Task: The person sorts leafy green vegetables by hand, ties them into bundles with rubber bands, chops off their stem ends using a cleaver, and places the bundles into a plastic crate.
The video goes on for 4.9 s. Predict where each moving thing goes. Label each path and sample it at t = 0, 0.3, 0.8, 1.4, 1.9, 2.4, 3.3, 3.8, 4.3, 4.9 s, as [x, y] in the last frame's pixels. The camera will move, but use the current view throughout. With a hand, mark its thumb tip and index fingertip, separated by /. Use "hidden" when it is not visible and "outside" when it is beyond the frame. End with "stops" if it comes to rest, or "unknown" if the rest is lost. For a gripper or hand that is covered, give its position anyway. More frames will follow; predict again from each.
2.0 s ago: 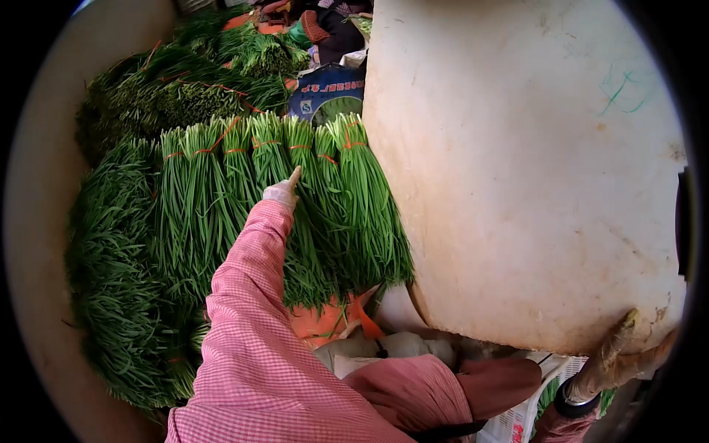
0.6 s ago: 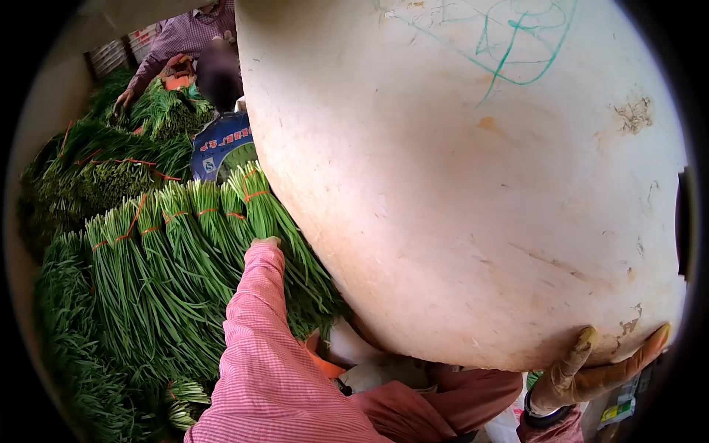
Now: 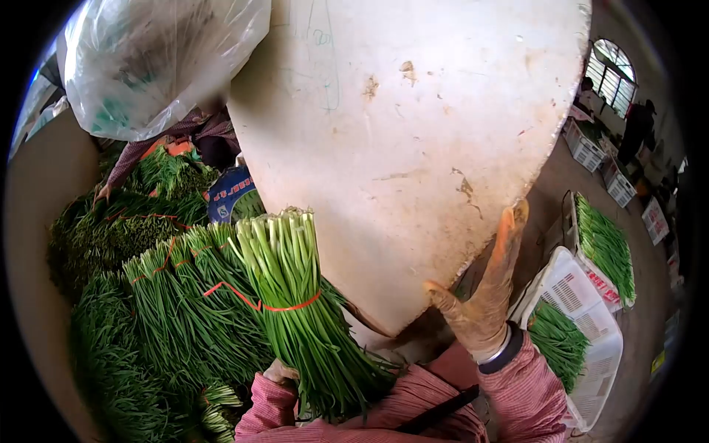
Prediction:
tied bundle of green chives: [305, 321] [463, 347] [608, 414] hidden outside outside outside outside outside hidden
left hand: [316, 355]/[313, 332] [427, 368]/[441, 325] unknown
right hand: [425, 285]/[503, 211] [488, 421]/[495, 329] [604, 423]/[616, 409] outside outside unknown

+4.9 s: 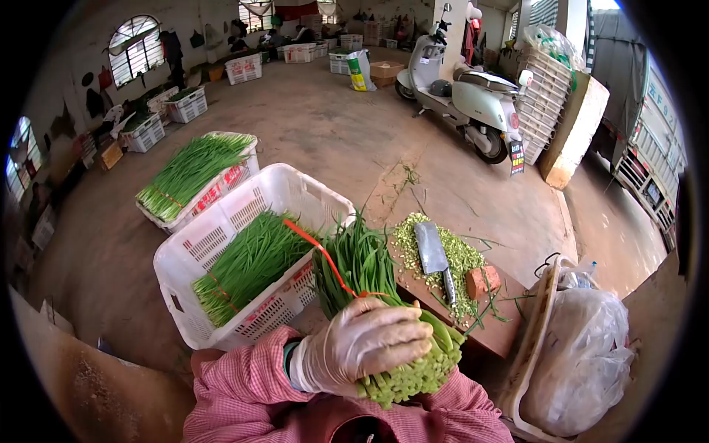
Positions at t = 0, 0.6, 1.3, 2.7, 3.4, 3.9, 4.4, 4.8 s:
tied bundle of green chives: [374, 305] [230, 319] [163, 307] [218, 376] [226, 377] [225, 376] [218, 381] [228, 379]
left hand: [403, 374]/[427, 340] [209, 317]/[239, 293] [140, 316]/[148, 300] [228, 421]/[215, 407] [231, 418]/[217, 402] [234, 418]/[221, 406] [236, 418]/[217, 403] [238, 418]/[213, 401]
right hand: [422, 299]/[370, 307] [286, 289]/[272, 297] [245, 356]/[253, 302] [226, 330]/[227, 319] [218, 332]/[208, 323] [224, 394]/[224, 384] [224, 376]/[214, 363] [236, 391]/[227, 376]

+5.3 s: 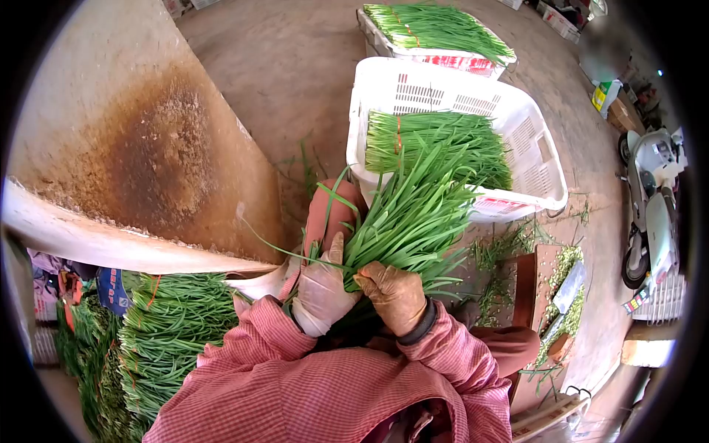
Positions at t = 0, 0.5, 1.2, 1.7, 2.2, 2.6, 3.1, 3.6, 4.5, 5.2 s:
tied bundle of green chives: [393, 233] [385, 245] [388, 253] [407, 242] [415, 243] [412, 243] [404, 251] [398, 252] [404, 251] [413, 252]
left hand: [364, 284]/[340, 237] [370, 288]/[345, 236] [366, 294]/[349, 240] [365, 293]/[349, 242] [367, 296]/[359, 246] [370, 294]/[362, 244] [368, 297]/[363, 249] stops
right hand: [359, 292]/[361, 283] [402, 253]/[412, 243] [430, 219]/[423, 211] [495, 221]/[488, 214] [468, 193]/[478, 182] [513, 234]/[502, 198] [450, 229]/[460, 224] [432, 232]/[437, 224] [448, 237]/[453, 238] [508, 237]/[510, 228]

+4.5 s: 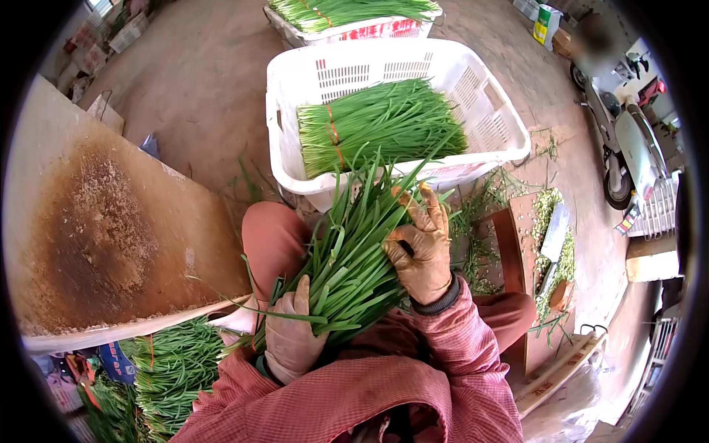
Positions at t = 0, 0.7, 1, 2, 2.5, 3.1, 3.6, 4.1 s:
tied bundle of green chives: [349, 266] [363, 260] [366, 260] [367, 263] [365, 266] [343, 277] [212, 210] [294, 199]
left hand: [328, 325]/[303, 277] [328, 324]/[305, 275] [329, 323]/[306, 277] [334, 323]/[312, 276] [331, 329]/[308, 280] [333, 322]/[309, 279] [195, 184]/[210, 162] [231, 257]/[264, 227]
right hand: [394, 238]/[401, 237] [466, 221]/[466, 208] [445, 223]/[450, 217] [420, 220]/[423, 214] [477, 178]/[471, 179] [356, 246]/[363, 231] [371, 327]/[380, 242] [328, 286]/[278, 255]

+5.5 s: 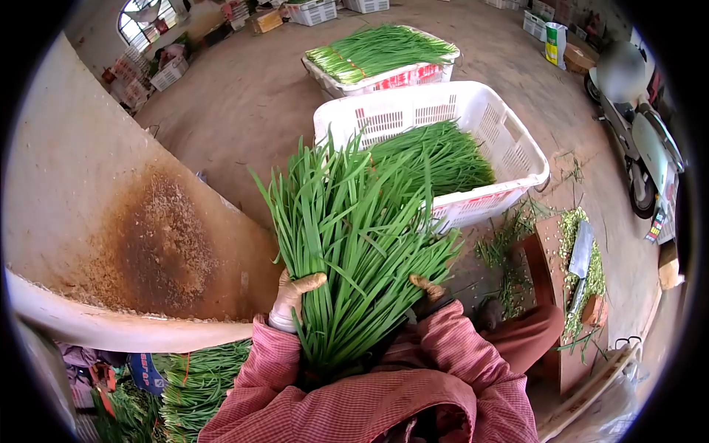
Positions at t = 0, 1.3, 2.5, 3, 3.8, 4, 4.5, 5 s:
tied bundle of green chives: [354, 266] [369, 276] [396, 257] [437, 263] [433, 252] [413, 231] [408, 209] [408, 212]
left hand: [321, 278]/[316, 261] [321, 272]/[324, 255] [264, 259]/[297, 185] [401, 295]/[422, 241] [426, 277]/[422, 227] [403, 246]/[402, 216] [413, 215]/[396, 177] [417, 224]/[388, 178]
right hand: [413, 279]/[410, 274] [437, 291]/[453, 274] [407, 295]/[393, 189] [583, 144]/[574, 87] [568, 173]/[551, 155] [531, 193]/[569, 127] [474, 232]/[475, 216] [442, 394]/[430, 367]

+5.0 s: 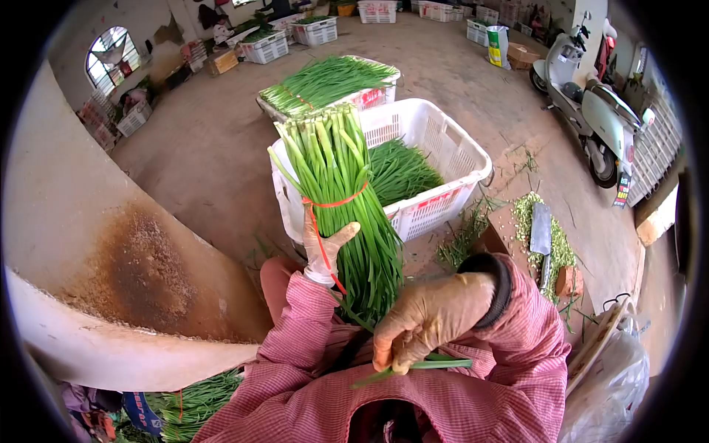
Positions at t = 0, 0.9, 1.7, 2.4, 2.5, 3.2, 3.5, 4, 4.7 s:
tied bundle of green chives: [346, 216] [401, 166] [357, 205] [370, 215] [360, 210] hidden hidden hidden hidden
left hand: [354, 224]/[326, 191] [389, 284]/[360, 227] [380, 290]/[380, 289] [333, 287]/[333, 286] [330, 293]/[330, 290] [188, 404]/[180, 404] outside outside outside
right hand: [391, 354]/[376, 333] [382, 207]/[404, 153] [362, 213]/[343, 200] [367, 235]/[345, 216] [358, 225]/[336, 207] [107, 303]/[82, 252] [93, 302]/[81, 255] [92, 298]/[81, 255] [102, 278]/[97, 244]

